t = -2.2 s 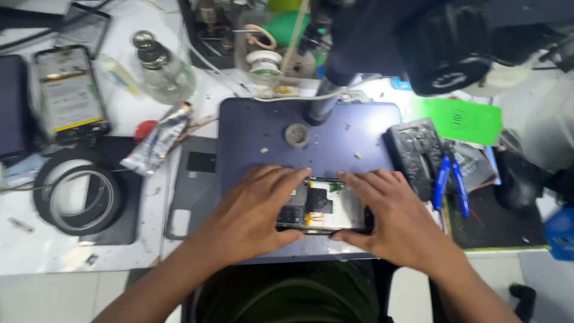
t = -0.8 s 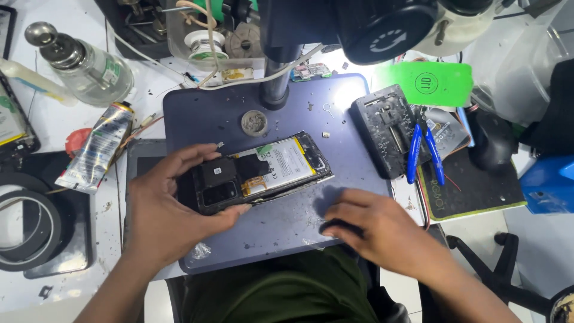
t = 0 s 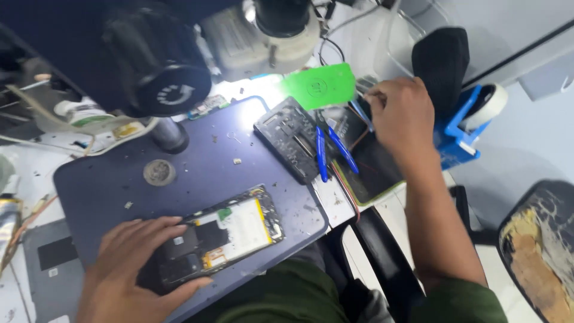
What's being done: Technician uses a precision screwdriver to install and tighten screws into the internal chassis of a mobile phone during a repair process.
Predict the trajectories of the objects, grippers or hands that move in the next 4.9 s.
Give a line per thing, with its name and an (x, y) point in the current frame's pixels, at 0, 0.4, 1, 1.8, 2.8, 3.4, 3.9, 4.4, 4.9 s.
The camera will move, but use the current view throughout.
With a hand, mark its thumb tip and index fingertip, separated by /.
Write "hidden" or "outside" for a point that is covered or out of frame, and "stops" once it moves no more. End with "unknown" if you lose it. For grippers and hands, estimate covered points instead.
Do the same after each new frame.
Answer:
opened phone with exposed battery: (222, 238) (215, 242) (203, 249) (201, 248) (196, 264) (199, 264) (204, 248) (208, 244) (208, 243)
thin silver metal tool: hidden (368, 83) (294, 192) hidden hidden hidden (182, 254) (228, 226) (218, 232)
left hand: (207, 279)/(183, 227) (212, 281)/(186, 228) (204, 284)/(174, 240) (205, 285)/(188, 248) (193, 299)/(190, 244) (200, 284)/(183, 245) (193, 254)/(188, 252) (178, 256)/(178, 249) (188, 259)/(187, 250)
right hand: (372, 98)/(368, 98) (372, 87)/(378, 86) (292, 208)/(293, 186) (196, 259)/(221, 241) (248, 227)/(256, 207) (203, 255)/(170, 255) (203, 255)/(195, 258) (224, 234)/(231, 221) (215, 245)/(222, 233)

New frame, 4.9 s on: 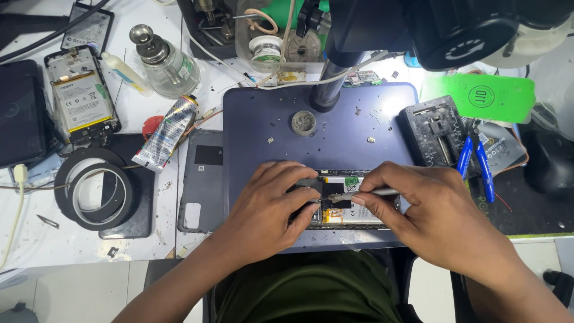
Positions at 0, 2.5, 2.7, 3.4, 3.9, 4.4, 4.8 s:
thin silver metal tool: (363, 194) hidden hidden hidden (508, 175) (440, 184) (430, 193)
left hand: (317, 205)/(317, 198) (318, 197)/(326, 174) (314, 199)/(318, 186) (279, 175)/(279, 168) (264, 114)/(264, 123) (344, 237)/(340, 175) (344, 232)/(342, 179)

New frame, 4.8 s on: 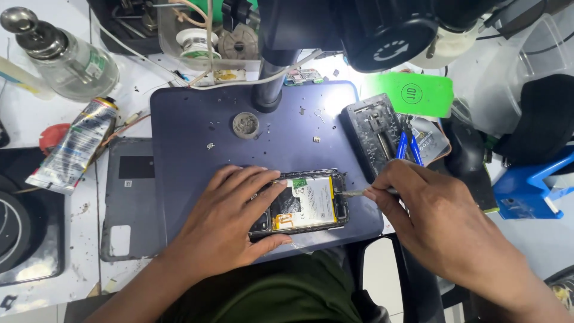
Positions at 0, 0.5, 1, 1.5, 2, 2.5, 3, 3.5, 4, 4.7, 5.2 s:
thin silver metal tool: (370, 193) (362, 179) (360, 174) (361, 171) (367, 171) (371, 175) (372, 169) (365, 172) (364, 171) (478, 120) (463, 108)
left hand: (290, 240)/(285, 185) (290, 239)/(284, 184) (290, 240)/(284, 185) (290, 241)/(285, 185) (295, 244)/(286, 186) (331, 186)/(324, 181) (310, 178)/(322, 190) (328, 179)/(329, 186) (310, 170)/(322, 175) (207, 130)/(213, 132) (294, 247)/(288, 175)
right hand: (374, 195)/(381, 194) (362, 186)/(394, 190) (361, 173)/(391, 178) (353, 189)/(374, 180) (364, 194)/(358, 157) (370, 180)/(367, 179) (373, 168)/(379, 167) (365, 160)/(390, 165) (359, 168)/(396, 178) (477, 123)/(489, 119) (450, 125)/(451, 123)

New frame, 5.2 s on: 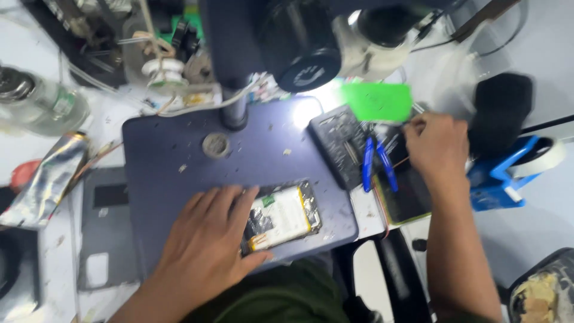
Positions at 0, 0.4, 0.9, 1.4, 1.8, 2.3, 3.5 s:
opened phone with exposed battery: (265, 223) (251, 221) (246, 241) (216, 236) (238, 226) (237, 235) (247, 230)
thin silver metal tool: (419, 109) hidden hidden hidden (402, 169) stops
blue precision screwdriver: hidden hidden (455, 166) (378, 176) (340, 194) (284, 218) (279, 220)
left hand: (270, 258)/(255, 189) (252, 228)/(234, 204) (248, 244)/(250, 189) (185, 202)/(244, 183) (247, 228)/(263, 207) (245, 237)/(256, 218) (250, 239)/(256, 201)
right hand: (410, 127)/(411, 124) (413, 108)/(415, 114) (462, 195)/(468, 183) (382, 222)/(373, 191) (334, 229)/(336, 215) (285, 231)/(269, 195) (284, 232)/(268, 199)

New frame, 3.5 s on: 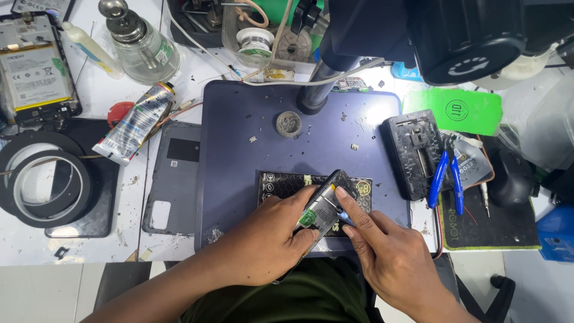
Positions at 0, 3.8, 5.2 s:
blue precision screwdriver: (348, 219) (429, 218) hidden
left hand: (318, 230)/(325, 193) (306, 250)/(317, 173) (306, 179)/(310, 173)
right hand: (349, 232)/(343, 195) (376, 214)/(373, 196) unknown

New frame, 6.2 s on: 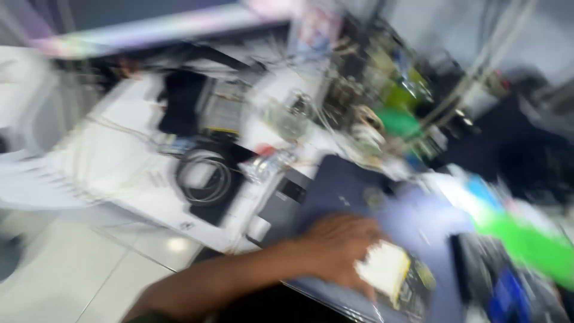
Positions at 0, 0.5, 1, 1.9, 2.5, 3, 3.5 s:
opened phone with exposed battery: (377, 267) (391, 272) (389, 268) (389, 269) (389, 269) (388, 268) (409, 275)
blue precision screwdriver: hidden (477, 319) (481, 309) (480, 313) (482, 314) (475, 296) (426, 306)
left hand: (372, 300)/(390, 243) (394, 277)/(392, 251) (396, 272)/(391, 250) (396, 271)/(389, 249) (397, 271)/(388, 249) (398, 272)/(389, 249) (424, 261)/(429, 248)

